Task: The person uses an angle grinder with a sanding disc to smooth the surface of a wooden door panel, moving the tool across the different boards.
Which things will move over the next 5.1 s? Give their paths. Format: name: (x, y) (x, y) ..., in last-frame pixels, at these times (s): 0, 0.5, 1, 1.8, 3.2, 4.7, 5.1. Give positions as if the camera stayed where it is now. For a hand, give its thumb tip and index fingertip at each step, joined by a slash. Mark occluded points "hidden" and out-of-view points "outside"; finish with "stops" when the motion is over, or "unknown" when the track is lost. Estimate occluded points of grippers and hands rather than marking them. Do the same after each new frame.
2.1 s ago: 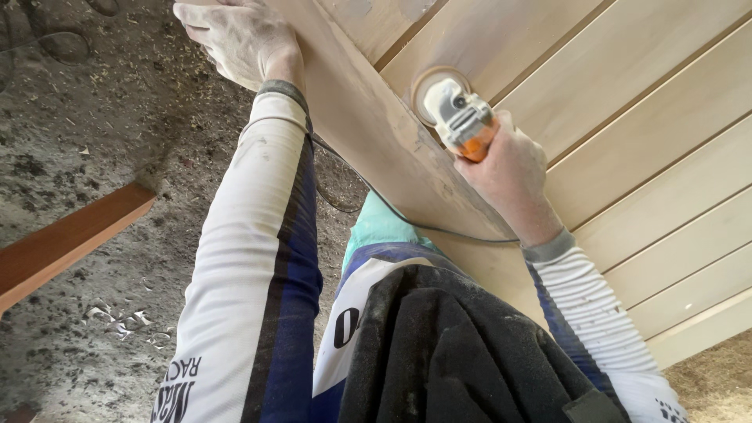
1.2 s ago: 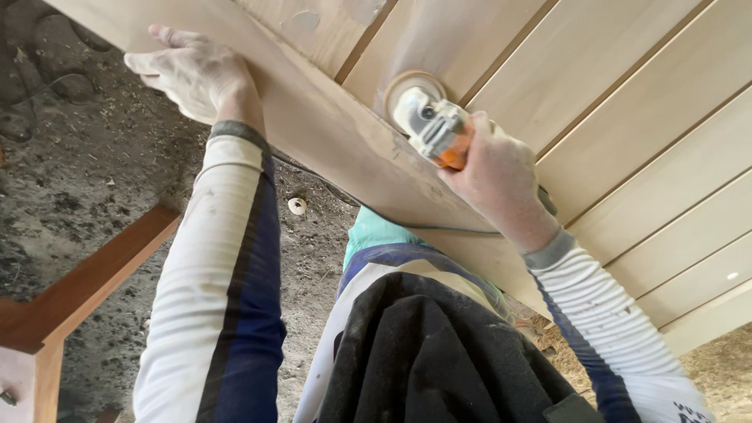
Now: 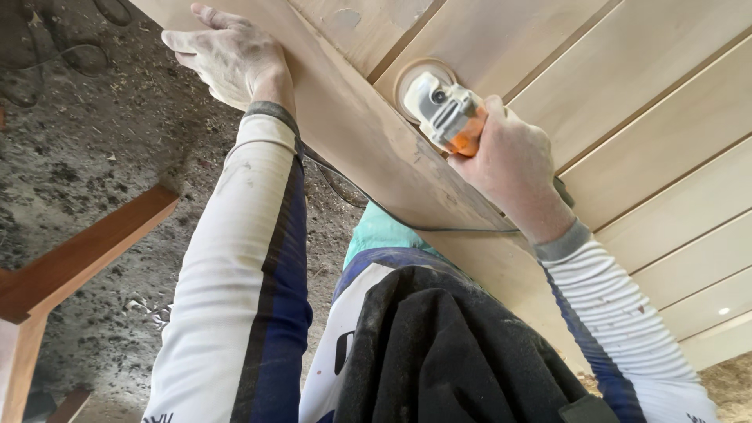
orange and grey angle grinder: (447, 115) (454, 116) (456, 111) (471, 107) (509, 59) (498, 101) (558, 22)
left hand: (197, 7)/(162, 34) (217, 22)/(157, 31) (226, 26)/(165, 41) (241, 31)/(170, 40) (206, 20)/(165, 38) (201, 14)/(166, 35) (204, 14)/(169, 35)
right hand: (450, 153)/(482, 116) (458, 152)/(489, 116) (455, 149)/(484, 113) (465, 145)/(492, 110) (493, 101)/(528, 62) (494, 137)/(522, 99) (533, 66)/(567, 30)

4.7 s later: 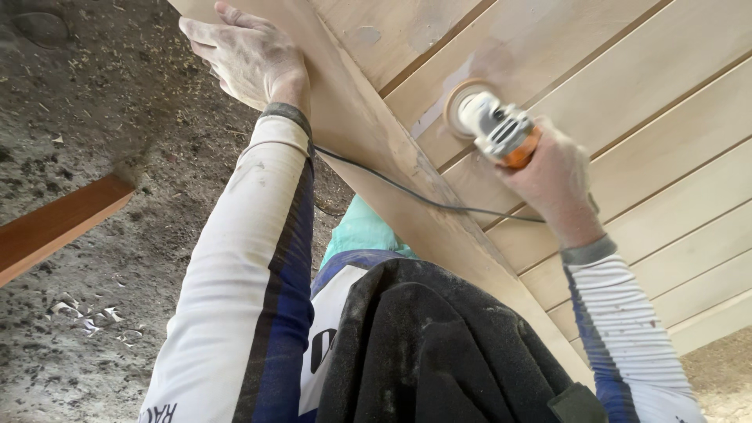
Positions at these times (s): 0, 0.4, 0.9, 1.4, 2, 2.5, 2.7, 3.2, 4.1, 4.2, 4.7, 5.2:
orange and grey angle grinder: (499, 130) (560, 66) (513, 113) (596, 83) (518, 144) (553, 106) (584, 73) (525, 93) (513, 93) (494, 105) (468, 107) (580, 43)
right hand: (492, 163)/(522, 132) (534, 103)/(568, 75) (500, 144)/(528, 110) (567, 113)/(596, 93) (505, 172)/(537, 151) (536, 138)/(569, 103) (557, 107)/(584, 79) (506, 125)/(541, 98) (497, 125)/(526, 102) (482, 137)/(511, 106) (466, 143)/(495, 109) (558, 84)/(585, 56)

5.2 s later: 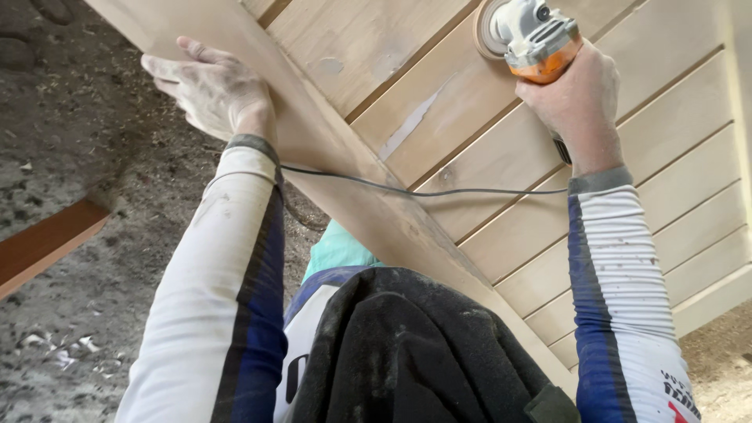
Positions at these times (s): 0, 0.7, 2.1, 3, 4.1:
orange and grey angle grinder: (537, 42) (534, 60) (461, 171) (518, 150) (554, 117)
right hand: (520, 84)/(543, 53) (517, 102)/(551, 68) (453, 202)/(479, 175) (500, 181)/(527, 164) (537, 148)/(564, 121)

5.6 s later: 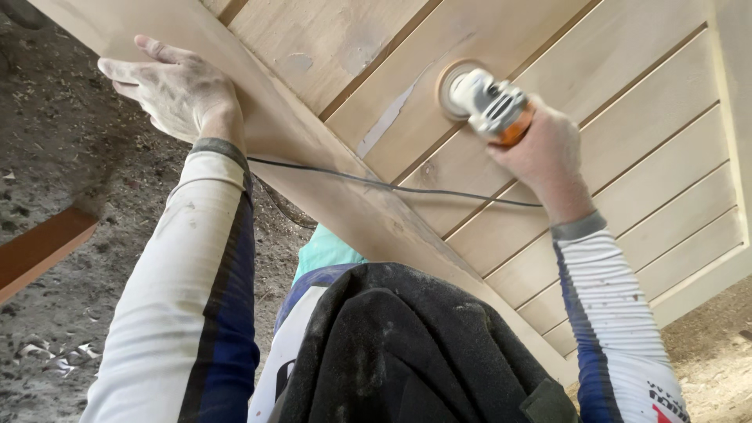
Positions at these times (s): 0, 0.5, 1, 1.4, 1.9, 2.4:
orange and grey angle grinder: (495, 108) outside (527, 69) (556, 54) (646, 1) (462, 94)
left hand: (139, 39)/(95, 63) (133, 38)/(87, 60) (131, 39)/(89, 68) (130, 42)/(89, 67) (149, 37)/(103, 59) (151, 45)/(111, 71)
right hand: (486, 142)/(512, 104) (601, 32)/(643, 9) (511, 105)/(539, 74) (537, 89)/(565, 71) (616, 34)/(663, 25) (459, 128)/(482, 91)

